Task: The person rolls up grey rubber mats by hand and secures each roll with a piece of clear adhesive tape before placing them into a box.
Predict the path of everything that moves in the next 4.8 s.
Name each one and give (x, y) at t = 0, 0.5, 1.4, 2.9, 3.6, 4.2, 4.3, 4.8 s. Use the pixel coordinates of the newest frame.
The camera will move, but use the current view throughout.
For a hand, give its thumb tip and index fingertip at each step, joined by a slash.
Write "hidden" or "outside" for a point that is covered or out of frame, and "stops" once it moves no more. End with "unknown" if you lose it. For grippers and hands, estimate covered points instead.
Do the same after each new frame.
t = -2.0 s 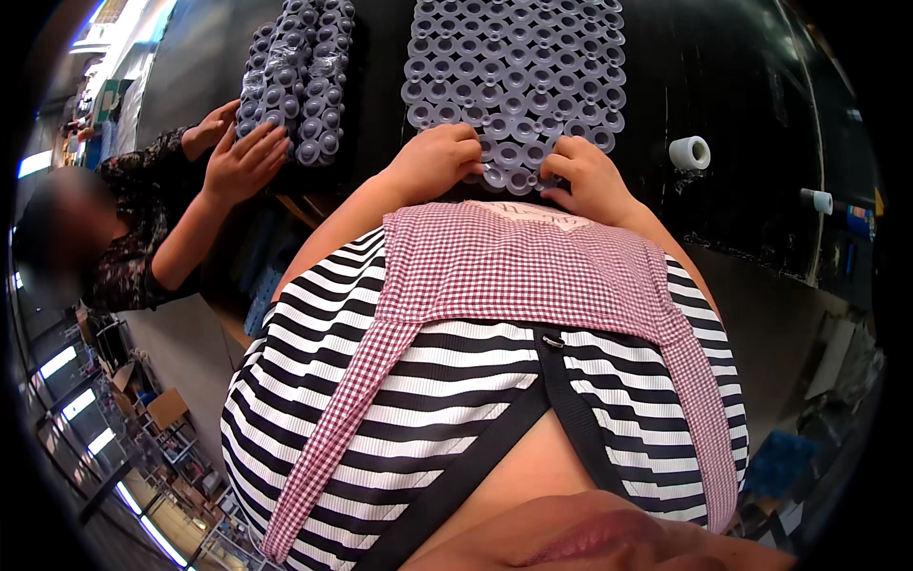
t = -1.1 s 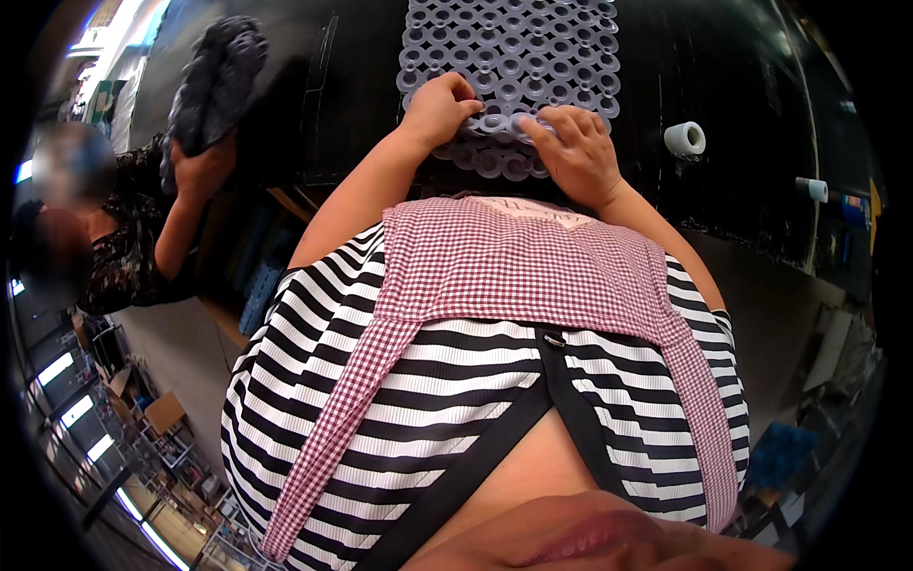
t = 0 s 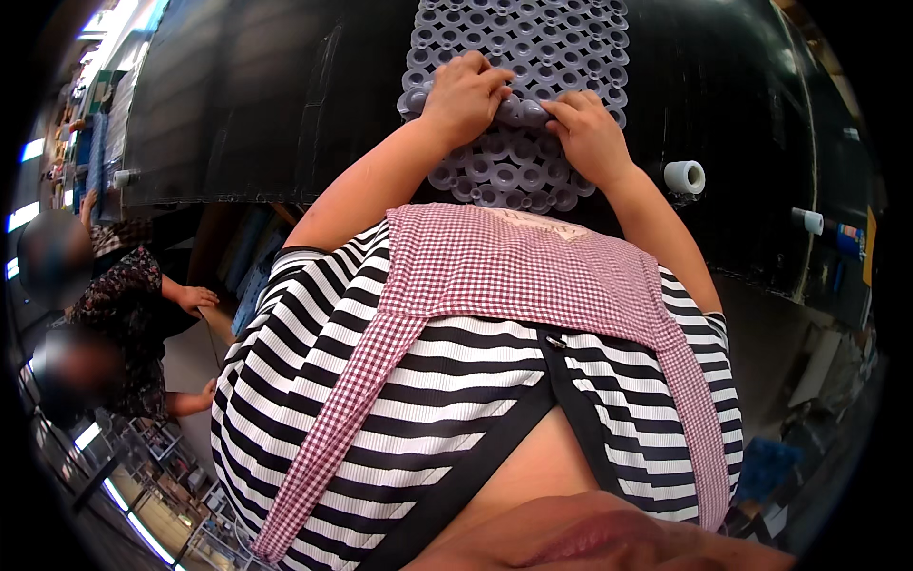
grey rubber suction mat: (519, 60) (522, 53) (516, 46) outside outside (526, 107) (527, 111) (530, 116)
left hand: (503, 90)/(508, 76) (520, 94)/(523, 78) (485, 101)/(499, 75) outside outside (497, 116)/(521, 78) (497, 133)/(521, 87) (504, 145)/(520, 92)
right hand: (553, 125)/(545, 102) (562, 109)/(560, 88) (571, 111)/(559, 95) outside outside (553, 135)/(547, 77) (547, 150)/(543, 83) (689, 183)/(684, 159)

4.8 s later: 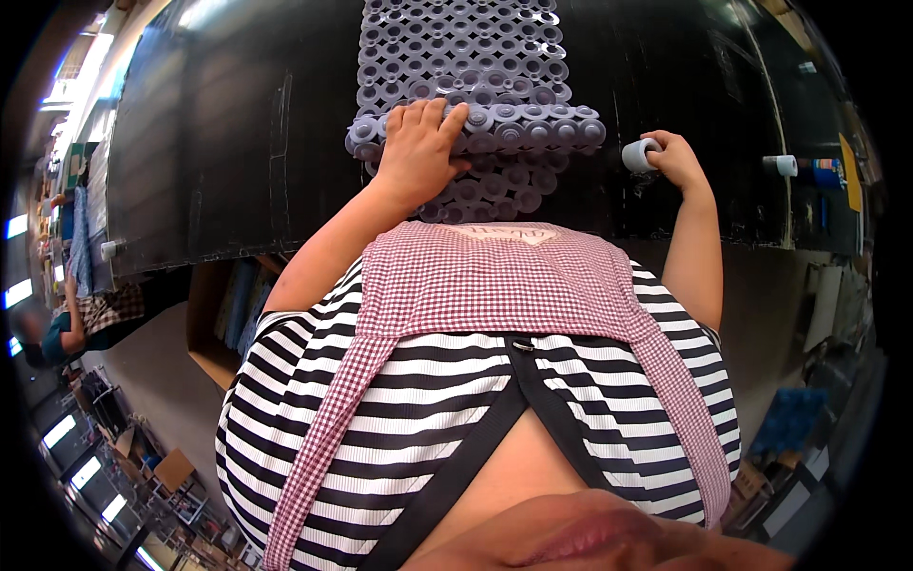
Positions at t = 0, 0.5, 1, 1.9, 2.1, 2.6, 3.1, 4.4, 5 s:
grey rubber suction mat: (482, 128) (472, 135) (477, 145) (458, 80) (465, 55) outside outside (436, 12) (204, 342)
roll of clear tape: (642, 156) (538, 124) (492, 178) (482, 82) (478, 141) outside (465, 19) (466, 101) (669, 201)
left hand: (463, 162)/(467, 107) (474, 173)/(462, 114) (490, 104)/(478, 96) (450, 115)/(447, 58) (441, 74)/(442, 26) (444, 20)/outside (440, 5)/outside (443, 10)/(438, 2) (197, 337)/(195, 350)
right hand: (654, 160)/(645, 137) (530, 113)/(522, 102) (481, 161)/(501, 86) (476, 82)/(468, 67) (472, 135)/(461, 89) outside (465, 26)/outside (469, 59)/(445, 75) (679, 206)/(678, 202)

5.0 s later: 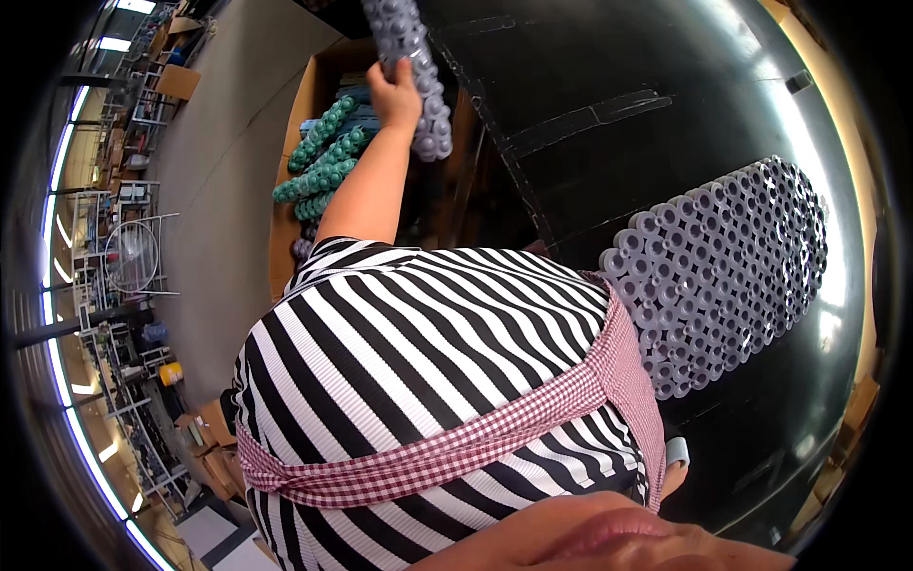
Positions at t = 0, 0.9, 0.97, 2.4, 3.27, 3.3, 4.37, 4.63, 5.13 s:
grey rubber suction mat: (408, 69) (386, 248) (363, 248) hidden hidden hidden hidden hidden hidden
roll of clear tape: (676, 453) hidden hidden (724, 430) stops
left hand: (414, 60)/(390, 60) (387, 251)/(371, 252) (364, 245)/(350, 252) (675, 298)/(675, 289) (664, 318)/(678, 322) (662, 317)/(671, 318) (674, 297)/(694, 297) (698, 296)/(710, 287) (714, 280)/(721, 274)
right hand: (675, 461)/(675, 458) (747, 397)/(739, 399) (750, 392)/(741, 395) (661, 338)/(674, 334) (701, 310)/(699, 316) (712, 305)/(712, 312) (687, 331)/(703, 318) (699, 333)/(713, 323) (707, 332)/(727, 317)

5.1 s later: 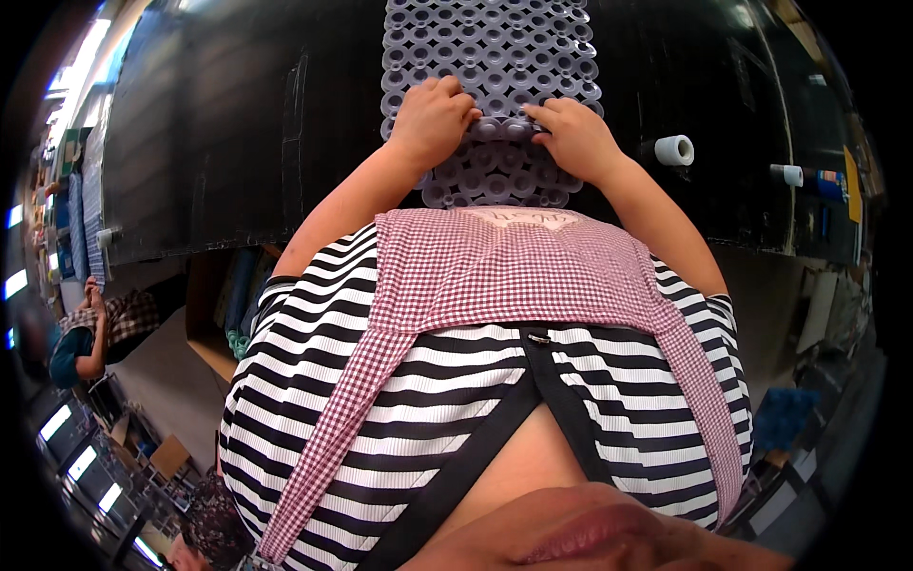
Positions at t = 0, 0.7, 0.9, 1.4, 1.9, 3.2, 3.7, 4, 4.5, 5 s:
grey rubber suction mat: (492, 64) (492, 54) (488, 52) (498, 25) outside hidden (505, 94) (493, 85) (505, 86) (500, 85)
roll of clear tape: (673, 151) (673, 151) (673, 151) (673, 151) (673, 151) (673, 151) (673, 151) (673, 151) (669, 153) (549, 64)
left hand: (476, 115)/(473, 103) (493, 99)/(488, 82) (489, 106)/(487, 72) (491, 52)/(480, 29) (512, 26)/outside unknown
right hand: (539, 139)/(530, 108) (548, 118)/(542, 84) (551, 100)/(552, 82) (536, 83)/(540, 50) outside unknown

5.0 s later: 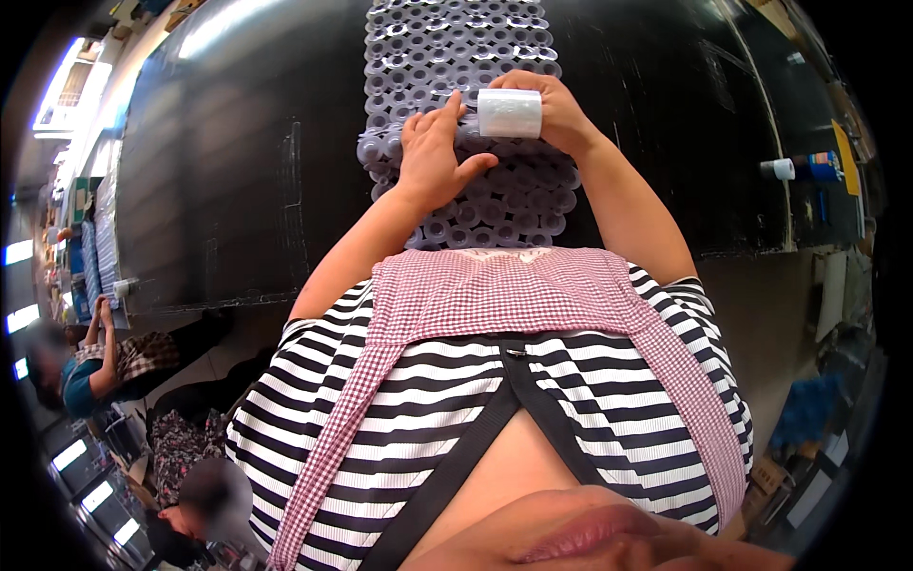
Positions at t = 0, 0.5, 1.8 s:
grey rubber suction mat: (468, 140) (488, 161) (466, 106)
roll of clear tape: (509, 113) (534, 146) (497, 160)
left hand: (489, 158)/(459, 95) (518, 137)/(520, 131) (449, 142)/(438, 89)
right hand: (501, 104)/(495, 102) (516, 128)/(506, 103) (487, 161)/(475, 130)

